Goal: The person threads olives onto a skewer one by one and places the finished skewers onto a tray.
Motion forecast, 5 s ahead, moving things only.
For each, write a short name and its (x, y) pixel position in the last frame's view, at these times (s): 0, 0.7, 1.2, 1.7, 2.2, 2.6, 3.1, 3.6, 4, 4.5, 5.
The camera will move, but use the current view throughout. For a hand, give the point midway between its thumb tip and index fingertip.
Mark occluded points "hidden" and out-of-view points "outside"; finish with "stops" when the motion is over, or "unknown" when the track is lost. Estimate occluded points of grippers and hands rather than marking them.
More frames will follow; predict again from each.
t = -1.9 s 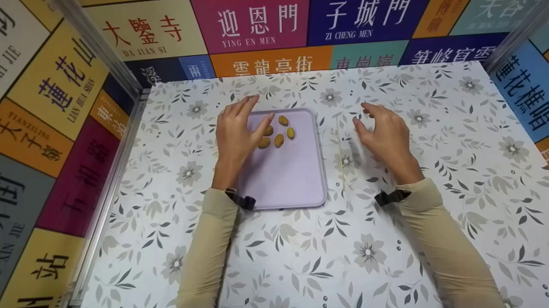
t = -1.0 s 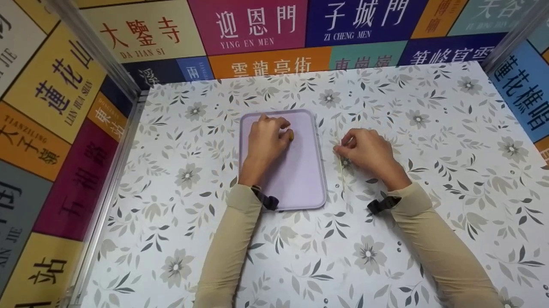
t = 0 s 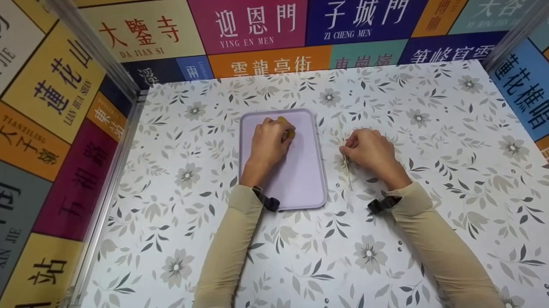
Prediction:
thin wooden skewer: (346, 154) (349, 148) (344, 139) (327, 119) (315, 118) (309, 120) (306, 121) (304, 121) stops
green olive: (291, 133) (292, 134) (294, 127) (287, 113) (281, 109) (282, 111) (280, 113) (281, 113) stops
left hand: (298, 130) (300, 128) (301, 123) (294, 111) (289, 107) (288, 108) (286, 107) (287, 107) (287, 108) stops
right hand: (349, 145) (360, 152) (363, 149) (350, 124) (339, 126) (336, 128) stops

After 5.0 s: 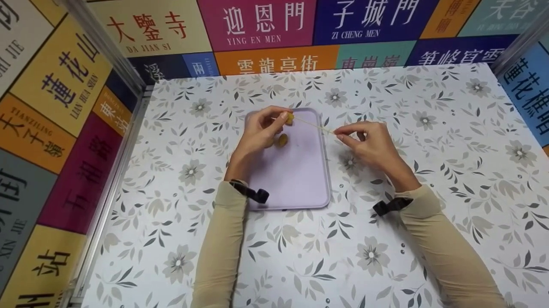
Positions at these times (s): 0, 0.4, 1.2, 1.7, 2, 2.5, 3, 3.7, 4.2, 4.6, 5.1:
thin wooden skewer: (307, 122) (305, 126) (303, 118) (301, 118) (300, 117) (301, 118) (298, 119) (295, 118) (295, 117) stops
green olive: (288, 116) (289, 119) (289, 108) (288, 108) (290, 110) (294, 112) (274, 103) (262, 97) (264, 97) (270, 100) (277, 101)
left hand: (295, 110) (295, 114) (292, 105) (291, 103) (294, 106) (298, 110) (278, 100) (265, 93) (267, 93) (272, 95) (281, 98)
right hand: (341, 131) (338, 132) (333, 132) (330, 134) stops

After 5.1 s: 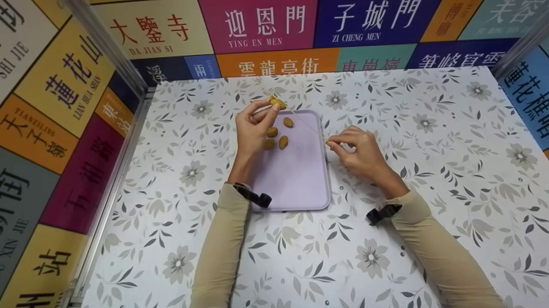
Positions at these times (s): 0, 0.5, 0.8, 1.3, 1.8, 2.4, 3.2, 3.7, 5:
thin wooden skewer: (298, 116) (298, 115) (299, 115) (299, 113) (301, 112) (300, 112) (301, 112) (300, 111) (308, 106)
green olive: (278, 104) (284, 107) (289, 109) (303, 118) (306, 121) (315, 128) (317, 131) (318, 130) (328, 124)
left hand: (281, 101) (288, 104) (293, 106) (306, 115) (311, 119) (319, 125) (321, 129) (322, 128) (289, 131)

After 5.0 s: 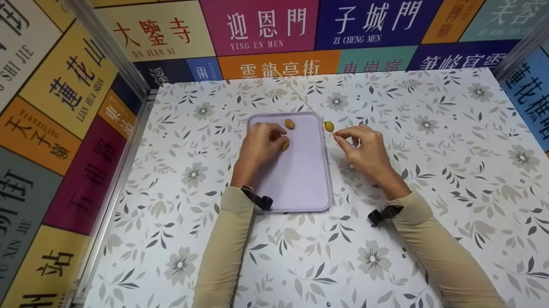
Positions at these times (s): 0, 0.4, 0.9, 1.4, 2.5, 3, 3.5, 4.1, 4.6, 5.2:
thin wooden skewer: (310, 108) (310, 108) (308, 108) (297, 118) (289, 123) (288, 123) (289, 121) stops
green olive: (329, 126) (330, 126) (328, 127) (321, 133) (317, 139) (316, 139) (318, 136) stops
green olive: (285, 145) (288, 145) (290, 128) (274, 106) (248, 98) (247, 97) (246, 96) (250, 96) (256, 97) (261, 99)
left hand: (291, 132) (297, 138) (298, 121) (276, 99) (253, 94) (250, 92) (247, 92) (251, 92) (256, 94) (264, 96)
right hand: (340, 133) (340, 133) (339, 133) (333, 140) (330, 144) (329, 145) (331, 143) stops

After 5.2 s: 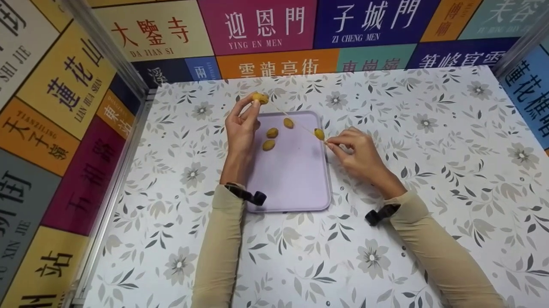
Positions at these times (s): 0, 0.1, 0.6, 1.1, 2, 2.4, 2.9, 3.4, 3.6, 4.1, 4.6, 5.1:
green olive: (260, 98) (262, 99) (270, 100) (274, 101) (283, 105) (286, 108) (292, 111) (295, 115) (296, 116) (300, 119) (303, 122) (305, 124)
left hand: (263, 95) (264, 96) (272, 98) (276, 99) (285, 104) (289, 106) (294, 110) (298, 113) (299, 115) (303, 118) (306, 121) (308, 124)

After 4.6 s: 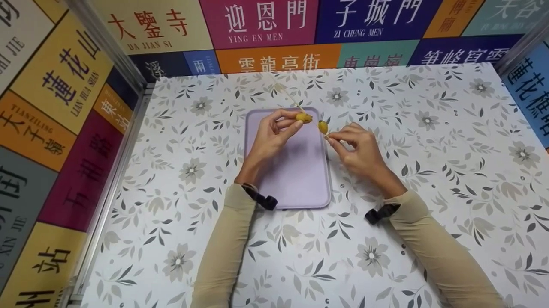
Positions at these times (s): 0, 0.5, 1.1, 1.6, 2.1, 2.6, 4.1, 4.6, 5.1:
thin wooden skewer: (302, 110) (301, 111) (301, 111) (301, 109) (306, 104) (304, 106) (284, 119) stops
green olive: (323, 127) (322, 128) (320, 128) (321, 126) (326, 122) (324, 123) (314, 134) stops
green olive: (304, 118) (306, 121) (306, 121) (305, 119) (311, 114) (310, 116) (299, 131) stops
green olive: (270, 142) (270, 142) (270, 142) (270, 142) (270, 142) (267, 138) (242, 92) stops
left hand: (306, 117) (308, 120) (308, 118) (307, 116) (277, 132) (274, 134) (248, 89) stops

